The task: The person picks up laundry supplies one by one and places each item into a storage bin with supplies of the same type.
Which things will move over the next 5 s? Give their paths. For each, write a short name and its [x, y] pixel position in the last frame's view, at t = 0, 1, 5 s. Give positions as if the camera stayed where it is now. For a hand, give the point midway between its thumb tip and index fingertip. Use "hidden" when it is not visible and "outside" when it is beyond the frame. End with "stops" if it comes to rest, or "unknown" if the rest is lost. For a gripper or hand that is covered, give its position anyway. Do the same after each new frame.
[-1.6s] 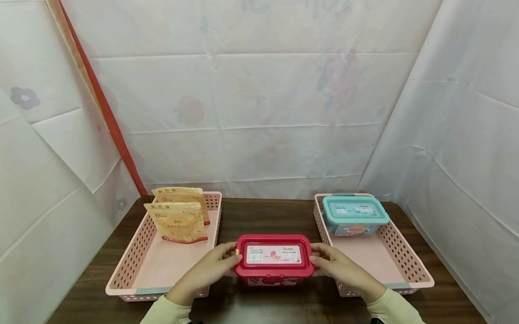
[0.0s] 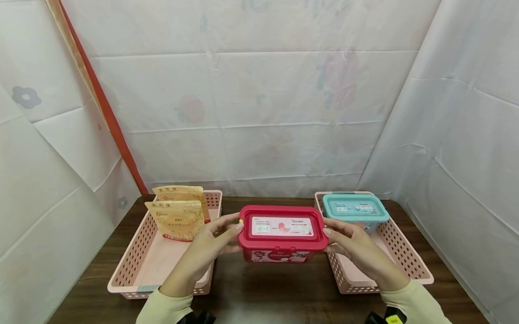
red laundry pod box: [282, 233] [308, 228] [380, 252]
left hand: [236, 222] [264, 217] [344, 244]
right hand: [316, 225] [342, 223] [411, 241]

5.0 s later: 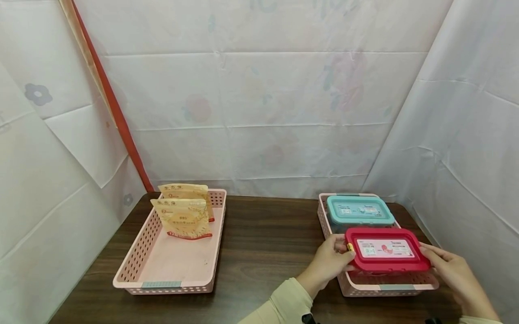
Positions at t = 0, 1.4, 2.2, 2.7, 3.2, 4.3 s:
left hand: [348, 246] [347, 248] [343, 249] [345, 249] [342, 245] [325, 234]

